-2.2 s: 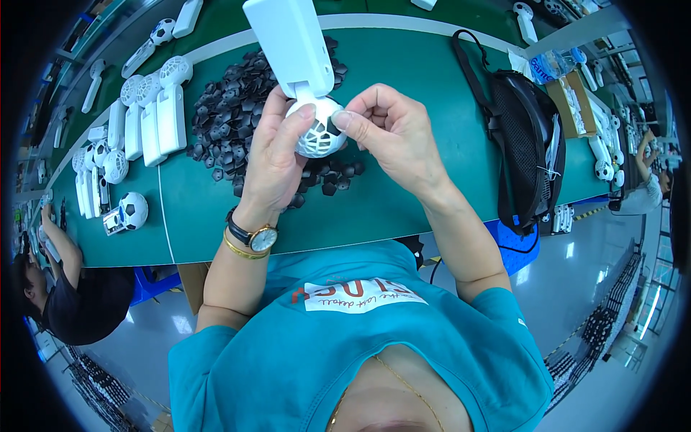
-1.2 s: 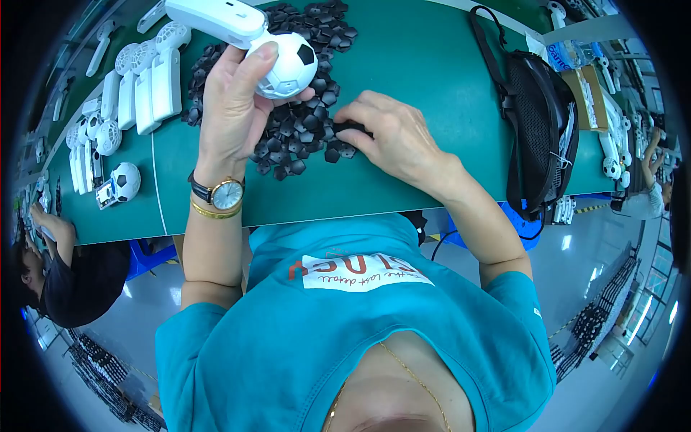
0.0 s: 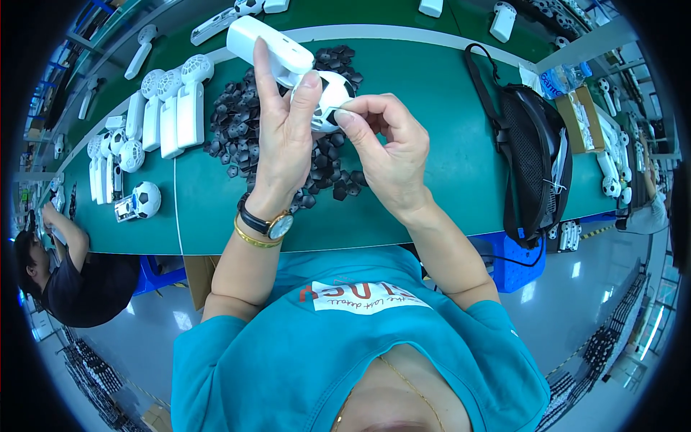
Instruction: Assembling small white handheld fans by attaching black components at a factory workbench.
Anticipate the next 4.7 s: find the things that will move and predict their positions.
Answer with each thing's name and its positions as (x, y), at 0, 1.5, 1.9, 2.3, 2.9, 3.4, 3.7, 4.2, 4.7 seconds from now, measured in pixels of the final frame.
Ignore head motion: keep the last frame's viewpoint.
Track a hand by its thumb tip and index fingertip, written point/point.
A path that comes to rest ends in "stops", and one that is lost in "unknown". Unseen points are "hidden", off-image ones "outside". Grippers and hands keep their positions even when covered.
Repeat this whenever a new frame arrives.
white handheld fan with ball-shaped head: (294, 71) (274, 73) (295, 59) (316, 55) (312, 62) (339, 95) (278, 139) (277, 148) (305, 106)
black pentagon piece: hidden (381, 156) (379, 124) (352, 85) hidden hidden hidden hidden hidden
black pentagon piece: hidden hidden hidden hidden hidden (364, 181) (364, 181) (345, 187) (395, 161)
left hand: (308, 79)/(269, 47) (293, 63)/(293, 39) (292, 44)/(312, 27) (318, 38)/(334, 24) (334, 37)/(338, 19) (336, 107)/(332, 14) (322, 111)/(295, 32) (295, 147)/(265, 47) (340, 99)/(316, 20)
right hand: (338, 119)/(346, 109) (380, 161)/(377, 150) (383, 128)/(376, 120) (356, 93)/(362, 82) (346, 63)/(354, 18) (377, 90)/(365, 26) (353, 170)/(355, 156) (353, 192)/(354, 183) (405, 164)/(411, 166)

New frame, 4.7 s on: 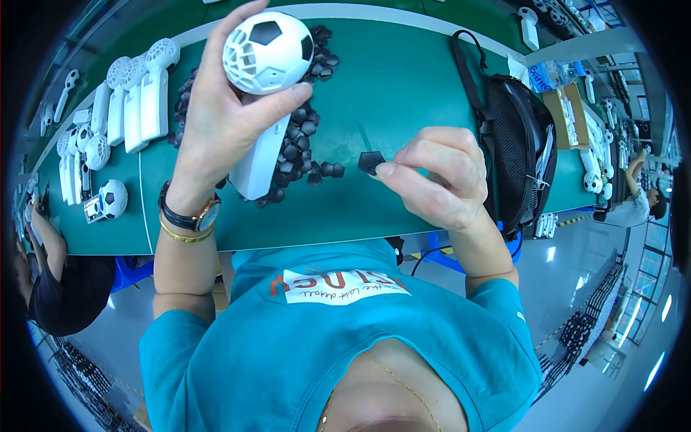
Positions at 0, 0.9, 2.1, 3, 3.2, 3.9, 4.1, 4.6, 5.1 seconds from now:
white handheld fan with ball-shaped head: (265, 103) (352, 23) outside outside stops
white handheld fan with ball-shaped head: (121, 30) (121, 30) (121, 30) outside outside (294, 35) (219, 88) (186, 89) (221, 77)
white handheld fan with ball-shaped head: outside outside outside (485, 15) (442, 60) (441, 66) stops
black pentagon piece: (370, 162) (348, 25) hidden hidden hidden hidden hidden hidden hidden
left hand: (308, 90)/outside (359, 47)/outside outside outside (317, 11)/outside (216, 46)/(195, 6) (206, 96)/(246, 70) (184, 117)/(201, 78) (223, 104)/(233, 67)
right hand: (380, 160)/(387, 168) (348, 35)/(360, 43) (487, 18)/(497, 8) (508, 61)/(525, 43) (458, 105)/(479, 78) (307, 65)/(342, 4) (247, 154)/(243, 78) (307, 130)/(295, 116) (401, 106)/(397, 94)

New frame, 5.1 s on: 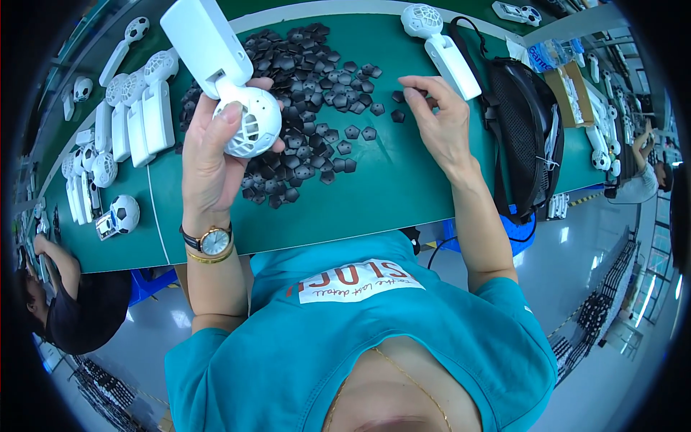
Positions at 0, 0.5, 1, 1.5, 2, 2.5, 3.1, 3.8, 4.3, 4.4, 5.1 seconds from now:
white handheld fan with ball-shaped head: (227, 78) (259, 72) (268, 71) (277, 76) (249, 85) (235, 81) (273, 61) (270, 64) (268, 67) (269, 66) (256, 60)
black pentagon piece: (369, 133) (369, 132) (348, 129) (320, 125) (307, 125) (295, 126) (330, 80) hidden hidden hidden hidden
black pentagon piece: hidden hidden hidden hidden (404, 95) (398, 95) (332, 121) (317, 107) (317, 98) (317, 101) hidden
left hand: (232, 104)/(238, 67) (260, 95)/(270, 66) (272, 96)/(281, 70) (280, 104)/(292, 75) (296, 138)/(281, 96) (267, 110)/(270, 77) (271, 69)/(291, 55) (287, 73)/(253, 45) (282, 71)/(314, 54) (284, 71)/(316, 55) (297, 87)/(282, 47)
right hand: (408, 94)/(403, 82) (375, 137)/(371, 125) (376, 128)/(373, 118) (321, 122)/(323, 112) (302, 138)/(304, 128) (404, 92)/(409, 88) (333, 123)/(335, 110) (321, 109)/(334, 99) (320, 101)/(336, 94) (321, 99)/(337, 91) (414, 83)/(409, 75)

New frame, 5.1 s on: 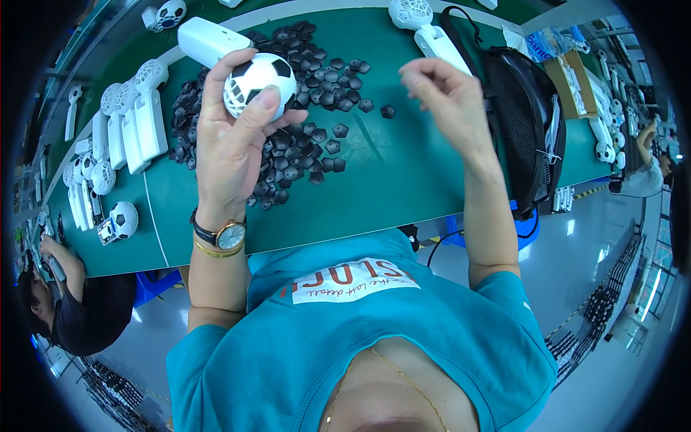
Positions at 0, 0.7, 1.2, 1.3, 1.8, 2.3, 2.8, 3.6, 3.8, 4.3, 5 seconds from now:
white handheld fan with ball-shaped head: (238, 65) (233, 72) (257, 61) (256, 63) (255, 63) (268, 55) (314, 95) (289, 117) (290, 111) (314, 98) (313, 85)
black pentagon piece: hidden hidden hidden hidden hidden hidden (392, 113) (352, 79) (341, 70) (312, 50) (311, 34)
left hand: (273, 91)/(260, 51) (217, 71)/(238, 39) (229, 55)/(257, 22) (230, 56)/(259, 24) (231, 55)/(257, 23) (244, 41)/(273, 11) (357, 89)/outside (320, 95)/(278, 41) (295, 69)/(271, 36) (271, 39)/(283, 20) (279, 22)/(288, 12)
right hand: (402, 77)/(397, 69) (376, 102)/(376, 92) (293, 99)/(302, 83) (290, 99)/(302, 83) (292, 88)/(312, 53) (289, 78)/(291, 1) (358, 57)/(346, 23) (404, 99)/(404, 97) (401, 95)/(404, 90) (322, 53)/(326, 51) (318, 32)/(337, 35)

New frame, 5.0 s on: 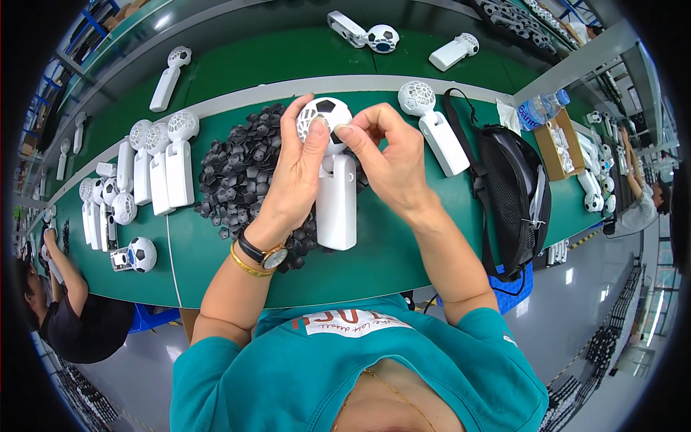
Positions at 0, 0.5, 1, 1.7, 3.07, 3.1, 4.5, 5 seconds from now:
white handheld fan with ball-shaped head: (333, 171) (326, 165) (307, 63) (293, 41) hidden hidden hidden hidden
white handheld fan with ball-shaped head: (364, 32) (364, 32) (364, 32) (417, 36) (288, 160) (289, 160) (275, 162) (252, 157)
left hand: (311, 116)/(315, 98) (346, 117)/(324, 90) (340, 31)/(322, 8) (347, 58)/(348, 23) (281, 154)/(297, 131) (282, 156)/(296, 133) (294, 184)/(276, 144) (278, 174)/(259, 136)
right hand: (341, 126)/(356, 129) (348, 117)/(358, 115) (437, 89)/(437, 84) (427, 59)/(438, 37) (364, 208)/(365, 190) (362, 210)/(361, 194) (317, 196)/(326, 186) (354, 214)/(354, 206)

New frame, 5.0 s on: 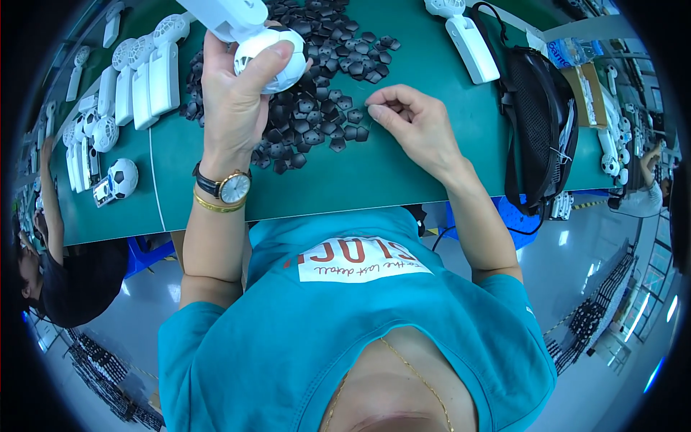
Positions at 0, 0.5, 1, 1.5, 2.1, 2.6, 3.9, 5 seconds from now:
white handheld fan with ball-shaped head: (248, 35) (259, 34) (277, 21) (272, 21) (245, 23) (254, 16) (306, 2) outside
black pentagon piece: hidden (356, 115) (332, 79) (325, 58) hidden hidden hidden hidden
black pentagon piece: hidden hidden hidden hidden hidden (380, 47) (338, 19) outside
left hand: (280, 45)/(258, 12) (265, 35)/(265, 17) (268, 23)/outside (272, 28)/(299, 8) (288, 45)/(262, 13) (273, 22)/outside outside outside
right hand: (368, 108)/(369, 100) (361, 114)/(359, 101) (333, 82)/(327, 59) (327, 57)/(341, 52) (355, 67)/(355, 59) (391, 49)/(386, 37) (334, 26)/(354, 30) outside

